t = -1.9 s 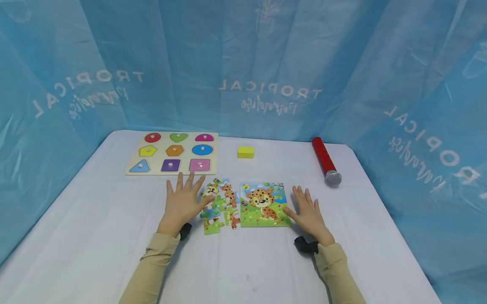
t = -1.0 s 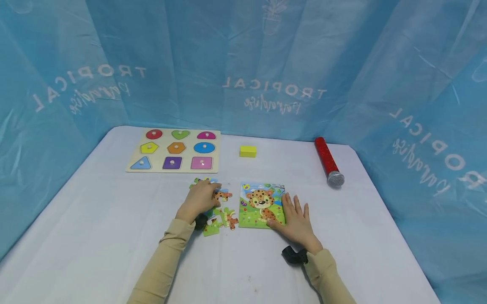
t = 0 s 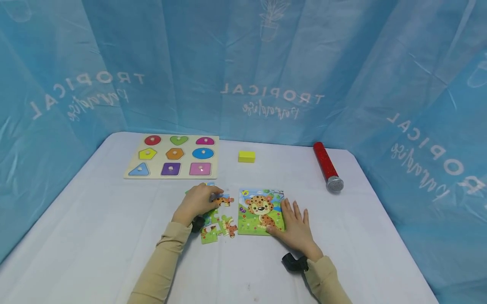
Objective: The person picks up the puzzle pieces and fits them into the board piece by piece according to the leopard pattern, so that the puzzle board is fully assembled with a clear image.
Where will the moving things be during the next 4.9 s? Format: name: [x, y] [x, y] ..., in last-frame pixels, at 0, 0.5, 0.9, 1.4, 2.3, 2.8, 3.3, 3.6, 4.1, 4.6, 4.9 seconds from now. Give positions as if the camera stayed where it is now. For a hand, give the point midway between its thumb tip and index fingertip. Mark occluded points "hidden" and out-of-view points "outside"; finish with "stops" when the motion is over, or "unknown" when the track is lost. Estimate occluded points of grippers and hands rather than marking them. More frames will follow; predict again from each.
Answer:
leopard forehead puzzle piece: [225, 200] [250, 199] [261, 200] stops
sky and leopard ear puzzle piece: [210, 185] [210, 185] [210, 185] [210, 185] [210, 185] [209, 190] [211, 190] [226, 192] [246, 197] stops
left hand: [216, 197] [238, 197] [251, 207] [258, 208] [255, 204] [207, 190] [210, 189] [224, 191] [244, 199] [248, 202] [253, 207]

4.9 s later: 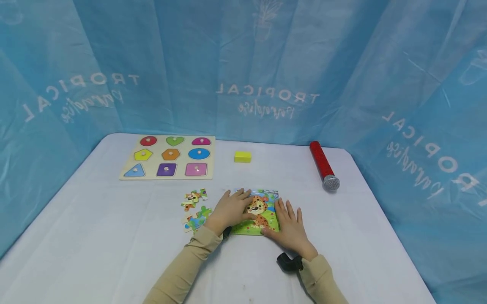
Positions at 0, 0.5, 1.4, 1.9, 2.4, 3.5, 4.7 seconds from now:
leopard cheek puzzle piece: [198, 195] [198, 195] [204, 192] [200, 194] [201, 198] [237, 202] [241, 208]
left hand: [248, 207] [250, 208] [208, 190] [196, 191] [201, 194] [236, 202] [247, 220]

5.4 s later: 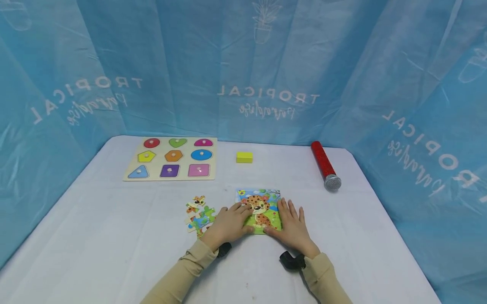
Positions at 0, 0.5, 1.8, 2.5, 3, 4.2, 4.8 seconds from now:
leopard face puzzle piece: [196, 204] [196, 204] [189, 197] [259, 203] [259, 209] stops
left hand: [249, 218] [239, 210] [189, 197] [255, 201] [250, 220] [191, 209] [199, 208]

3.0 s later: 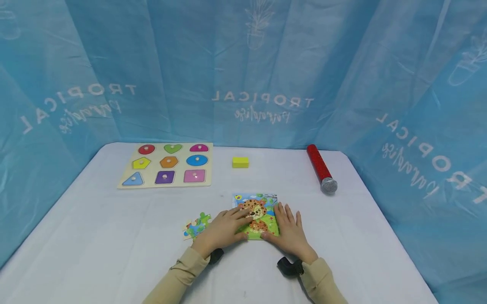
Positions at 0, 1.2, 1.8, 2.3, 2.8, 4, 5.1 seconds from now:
sky and leaves puzzle piece: [196, 229] [196, 229] [196, 229] [200, 223] [216, 211] [268, 202] [269, 201]
left hand: [246, 225] [186, 215] [195, 214] [197, 221] [210, 202] [260, 219] [248, 211]

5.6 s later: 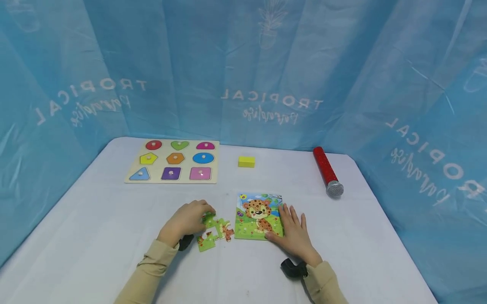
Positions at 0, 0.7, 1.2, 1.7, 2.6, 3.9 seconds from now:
green grass puzzle piece: [209, 220] [211, 209] [243, 227] [250, 230] [244, 230] [244, 230]
pond and grass puzzle piece with plain back: [192, 225] [192, 225] [192, 225] [192, 225] hidden [199, 205]
left hand: [206, 220] [205, 207] [236, 228] [244, 238] [213, 221] [191, 194]

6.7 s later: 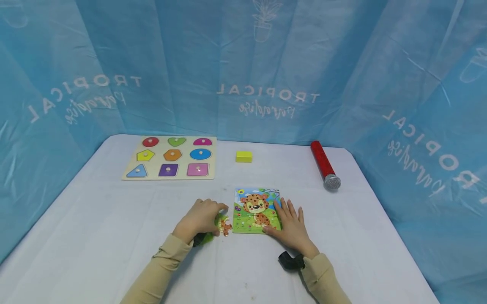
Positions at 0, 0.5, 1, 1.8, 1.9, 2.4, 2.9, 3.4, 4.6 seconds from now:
leopard body puzzle piece: [224, 225] [222, 224] [224, 222] [249, 212] [252, 212] [263, 215] [260, 222] stops
left hand: [219, 223] [213, 225] [222, 221] [248, 216] [253, 216] [260, 211] [256, 217] [254, 231] [202, 216]

